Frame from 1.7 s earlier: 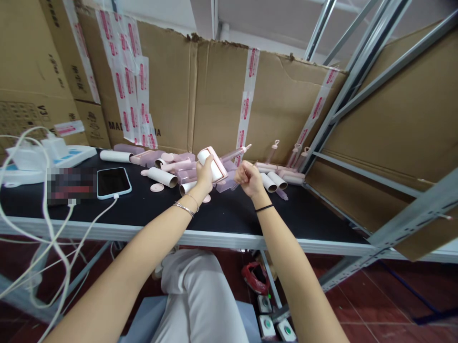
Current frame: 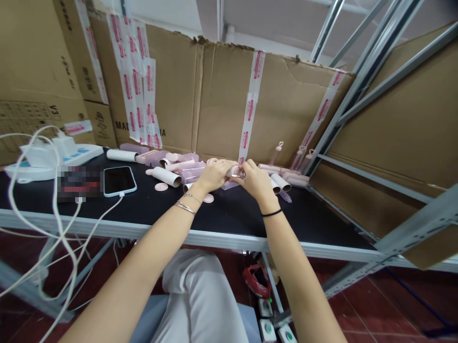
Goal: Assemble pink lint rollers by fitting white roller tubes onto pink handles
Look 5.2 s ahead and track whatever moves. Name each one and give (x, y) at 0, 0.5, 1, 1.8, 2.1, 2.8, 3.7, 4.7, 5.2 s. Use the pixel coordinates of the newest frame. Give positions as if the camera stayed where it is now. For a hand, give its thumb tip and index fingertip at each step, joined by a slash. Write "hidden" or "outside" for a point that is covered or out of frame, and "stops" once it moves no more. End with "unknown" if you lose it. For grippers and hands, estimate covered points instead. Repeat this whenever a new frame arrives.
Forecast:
pink lint roller frame: (235, 171) (223, 150) (247, 152) (228, 171) (227, 173) (226, 177) (225, 184) stops
translucent pink roller handle: (240, 142) (240, 132) (247, 134) hidden hidden hidden hidden hidden hidden
white roller tube: (232, 171) (220, 159) (244, 162) (233, 177) (232, 175) (245, 169) (235, 169) (230, 169) (214, 154)
small thin screwdriver: hidden hidden hidden hidden hidden hidden hidden (242, 167) (228, 169)
left hand: (231, 175)/(237, 166) (221, 153)/(210, 147) (228, 159)/(218, 150) (238, 170)/(236, 168) (227, 173)/(235, 164) (217, 172)/(227, 169) (234, 182)/(237, 157) (228, 181)/(233, 158) (219, 148)/(220, 155)
right hand: (230, 175)/(239, 170) (236, 167)/(243, 177) (247, 161)/(255, 162) (226, 182)/(229, 171) (225, 180)/(228, 167) (246, 168)/(253, 162) (245, 164)/(239, 162) (246, 169)/(243, 173) (234, 172)/(227, 169)

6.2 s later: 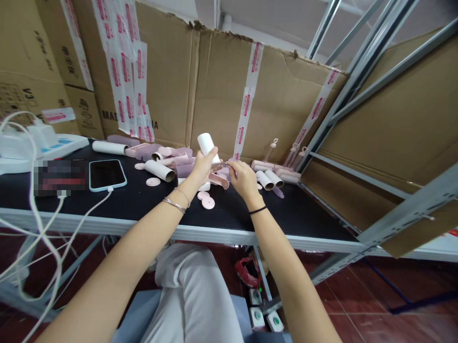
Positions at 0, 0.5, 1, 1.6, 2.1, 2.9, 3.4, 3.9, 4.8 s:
pink lint roller frame: (219, 180) (219, 180) (219, 180) (220, 182) (223, 155) (220, 152) (222, 155) (223, 158) (225, 159)
white roller tube: (208, 148) (212, 150) (212, 150) (247, 175) (262, 191) stops
small thin screwdriver: (223, 166) (222, 167) (221, 170) (230, 163) (237, 158) (225, 166) (225, 170) stops
left hand: (218, 146)/(212, 150) (221, 150)/(215, 153) (218, 150)/(211, 151) (219, 178)/(221, 165) (214, 158)/(213, 156) (221, 155)/(222, 166) (221, 163)/(221, 173) (217, 169)/(218, 173) (224, 173)/(217, 172)
right hand: (230, 167)/(224, 165) (228, 170)/(222, 167) (228, 173)/(224, 173) (239, 169)/(244, 171) (241, 165)/(237, 158) (228, 171)/(228, 175) (229, 173)/(228, 177) unknown

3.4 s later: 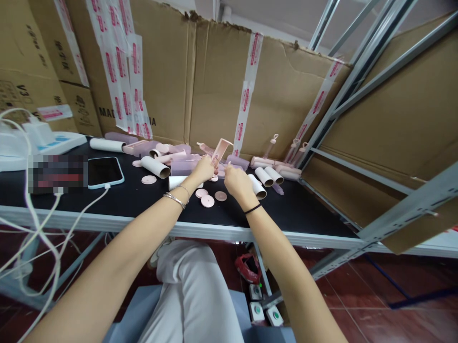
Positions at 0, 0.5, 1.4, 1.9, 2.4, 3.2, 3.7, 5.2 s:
pink lint roller frame: (220, 152) (221, 154) (224, 155) (224, 157) (224, 158) (211, 147) (212, 148) (220, 149)
translucent pink roller handle: (206, 149) (206, 147) (208, 139) (209, 143) (207, 145) (198, 143) (198, 146) (208, 133)
left hand: (220, 160)/(219, 169) (216, 165)/(217, 170) (222, 169)/(216, 168) (222, 171)/(218, 168) (221, 172)/(223, 159) (219, 161)/(216, 163) (216, 164)/(214, 165) (217, 167)/(216, 163)

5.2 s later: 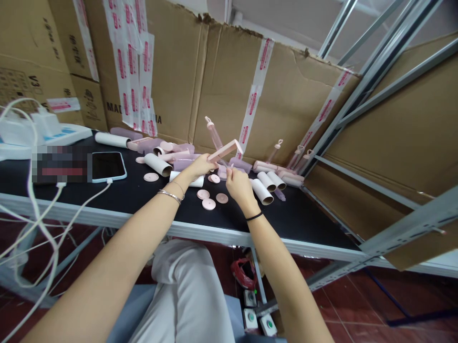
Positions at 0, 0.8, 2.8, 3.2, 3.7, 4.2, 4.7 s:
pink lint roller frame: (225, 151) (222, 146) hidden (200, 164) stops
translucent pink roller handle: (214, 134) (209, 151) hidden hidden hidden hidden hidden
small thin screwdriver: (225, 166) (231, 162) (206, 174) stops
left hand: (220, 168)/(219, 165) (229, 158)/(222, 168) unknown
right hand: (229, 170)/(228, 177) (230, 163)/(233, 170) (211, 179)/(211, 186) (211, 179)/(212, 186) stops

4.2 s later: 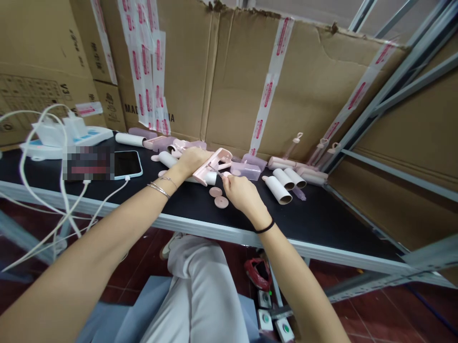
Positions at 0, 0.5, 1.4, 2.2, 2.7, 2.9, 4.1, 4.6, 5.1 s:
pink lint roller frame: (211, 166) (213, 163) (212, 165) (211, 168) (219, 174) (221, 175) (243, 167) (239, 176) (234, 175)
small thin screwdriver: (218, 172) (221, 171) (219, 173) (218, 175) (220, 175) hidden hidden (323, 156) (304, 148)
pink lint roller frame with handle: hidden hidden hidden hidden hidden hidden hidden (327, 166) (297, 160)
left hand: (212, 163)/(209, 163) (212, 165)/(205, 159) (207, 161)/(206, 158) (209, 165)/(205, 166) (207, 160)/(211, 152) (207, 156)/(206, 147) unknown
right hand: (225, 177)/(227, 184) (226, 175)/(227, 181) (225, 178)/(225, 184) (223, 181)/(225, 183) (218, 186)/(221, 181) (220, 186)/(223, 182) (244, 180)/(241, 185) (320, 163)/(318, 161) unknown

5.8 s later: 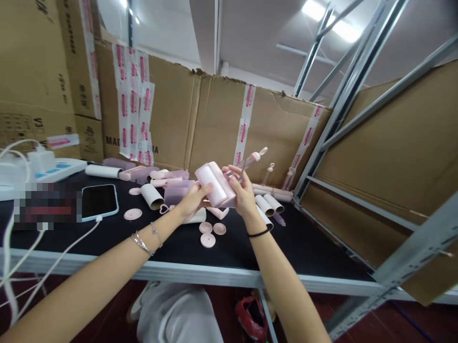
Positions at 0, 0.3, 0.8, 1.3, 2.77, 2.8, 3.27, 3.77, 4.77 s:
small thin screwdriver: (243, 169) (272, 175) (252, 175) (254, 186) (242, 184) (241, 184) (223, 193) (221, 193) (218, 193)
pink lint roller frame with handle: (226, 183) (250, 178) (228, 187) (221, 173) (204, 175) (204, 175) hidden hidden hidden
white roller tube: (213, 185) (241, 178) (225, 198) (225, 182) (234, 193) (233, 193) (222, 197) (211, 198) (204, 196)
translucent purple roller cover: (208, 184) (203, 178) (181, 185) (177, 189) stops
left hand: (214, 182)/(218, 179) (208, 181)/(200, 166) (211, 185)/(210, 173) (212, 181)/(209, 180) (195, 188)/(192, 177) (195, 188)/(192, 177) (218, 191)/(217, 177) (211, 181)/(211, 179) (212, 200)/(213, 182)
right hand: (231, 177)/(230, 168) (256, 176)/(258, 174) (238, 185)/(239, 177) (238, 180)/(240, 181) (231, 187)/(231, 187) (230, 187)/(230, 187) (214, 200)/(217, 189) unknown

